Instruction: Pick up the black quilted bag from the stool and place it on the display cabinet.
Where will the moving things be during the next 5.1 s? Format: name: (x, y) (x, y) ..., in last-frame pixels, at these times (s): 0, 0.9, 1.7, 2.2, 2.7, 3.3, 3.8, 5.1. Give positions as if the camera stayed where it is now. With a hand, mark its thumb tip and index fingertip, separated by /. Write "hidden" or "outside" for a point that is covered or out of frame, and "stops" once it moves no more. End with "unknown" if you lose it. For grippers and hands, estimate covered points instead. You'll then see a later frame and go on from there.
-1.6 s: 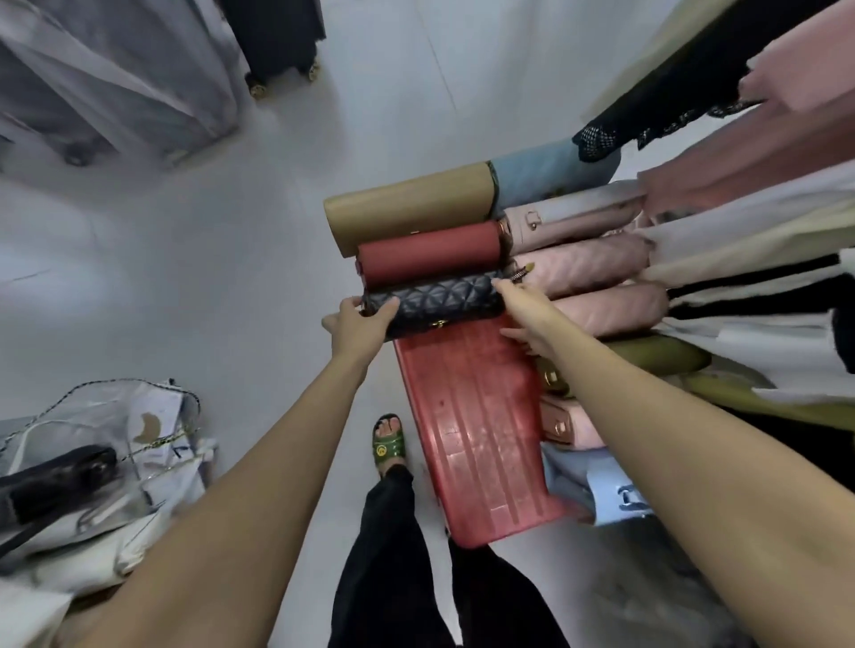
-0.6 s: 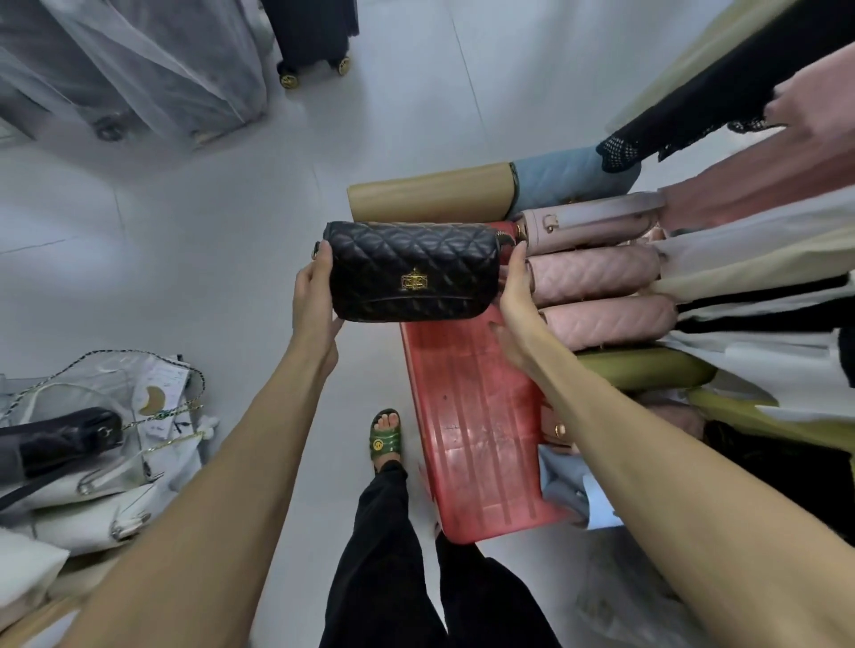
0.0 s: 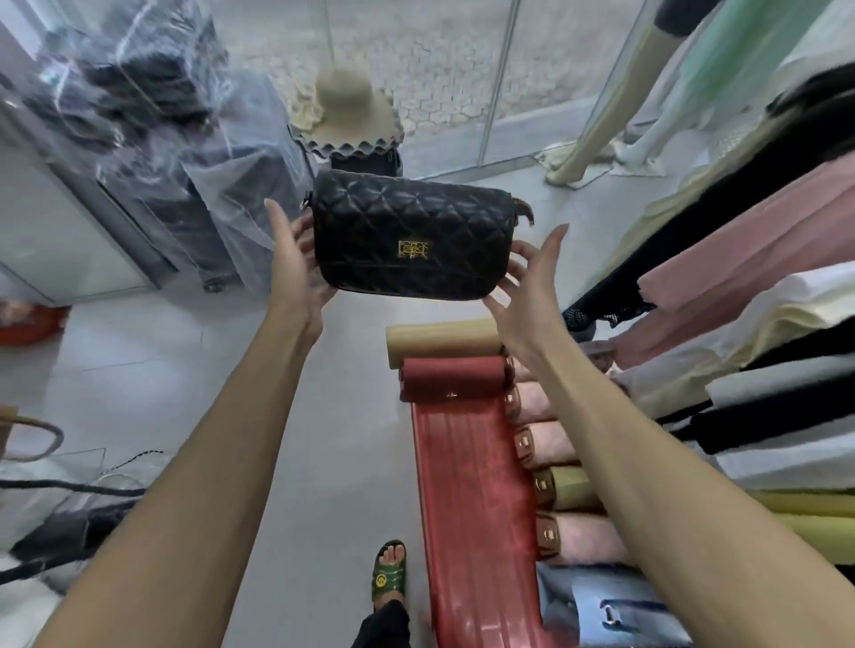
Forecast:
black quilted bag: (413, 236) (195, 88) hidden hidden hidden hidden hidden hidden
right hand: (556, 226)/(494, 250) outside/(461, 59) unknown

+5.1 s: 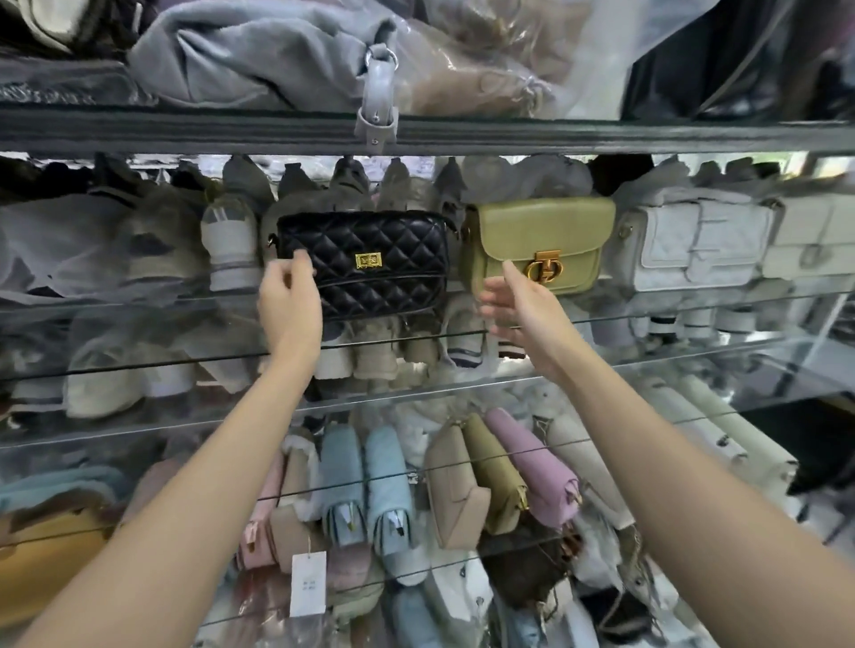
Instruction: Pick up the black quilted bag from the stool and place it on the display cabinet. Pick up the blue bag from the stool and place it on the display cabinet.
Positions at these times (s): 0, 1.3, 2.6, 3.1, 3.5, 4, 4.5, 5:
left hand: (297, 251)/(314, 275) outside outside outside outside outside outside outside

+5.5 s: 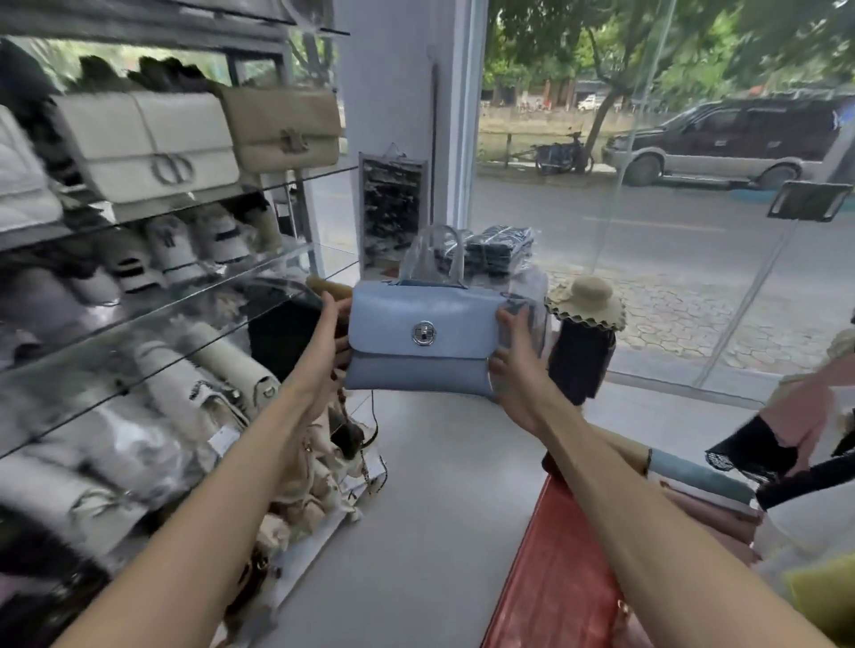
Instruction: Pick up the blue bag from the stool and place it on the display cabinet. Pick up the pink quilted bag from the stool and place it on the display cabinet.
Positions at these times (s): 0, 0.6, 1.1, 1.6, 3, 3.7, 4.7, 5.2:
light blue top-handle bag: (423, 337) (40, 380) hidden hidden hidden hidden hidden hidden
left hand: (329, 294)/(365, 301) outside unknown
right hand: (516, 308)/(483, 310) (225, 283)/(179, 300) outside unknown

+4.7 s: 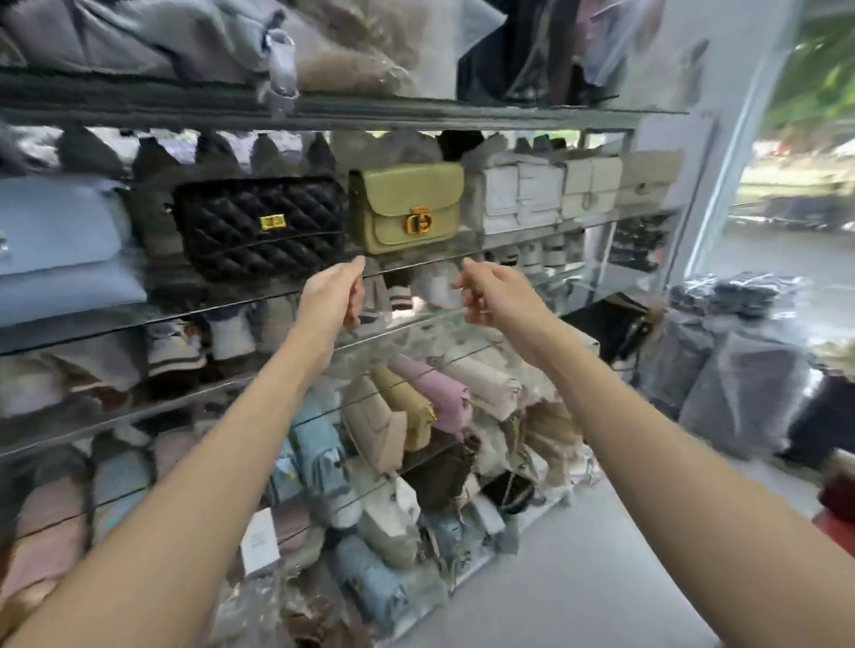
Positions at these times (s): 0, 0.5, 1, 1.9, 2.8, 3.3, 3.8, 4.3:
left hand: (359, 260)/(355, 287) (732, 378)/(726, 404) outside outside outside outside/(845, 557) outside (835, 439)/(850, 463)
right hand: (465, 261)/(453, 288) outside outside outside outside outside outside outside

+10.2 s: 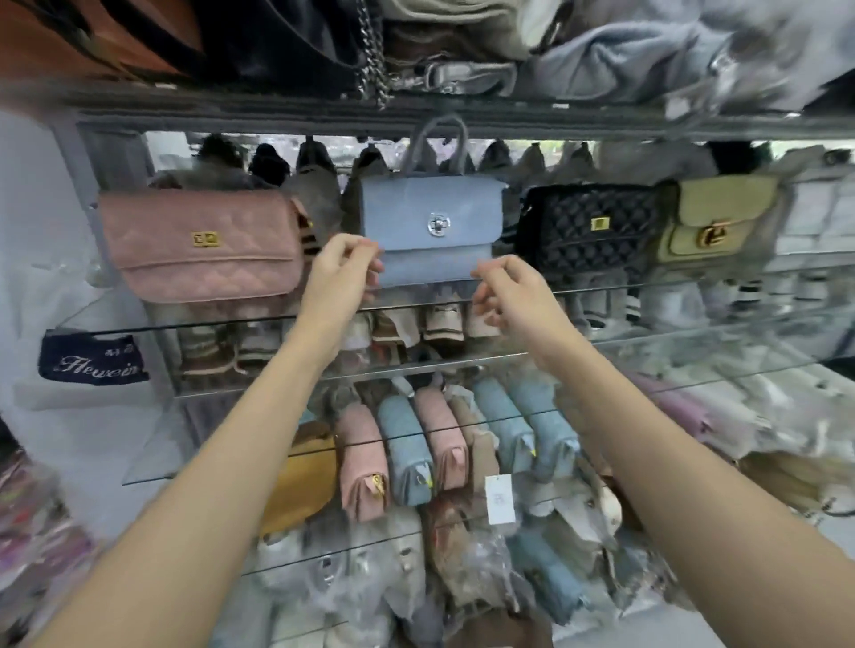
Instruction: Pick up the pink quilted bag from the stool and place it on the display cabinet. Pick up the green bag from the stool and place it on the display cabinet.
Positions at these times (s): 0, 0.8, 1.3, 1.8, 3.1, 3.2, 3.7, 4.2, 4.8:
left hand: (368, 247)/(378, 251) outside outside outside outside outside outside outside outside
right hand: (481, 266)/(474, 280) outside outside outside outside outside outside outside outside

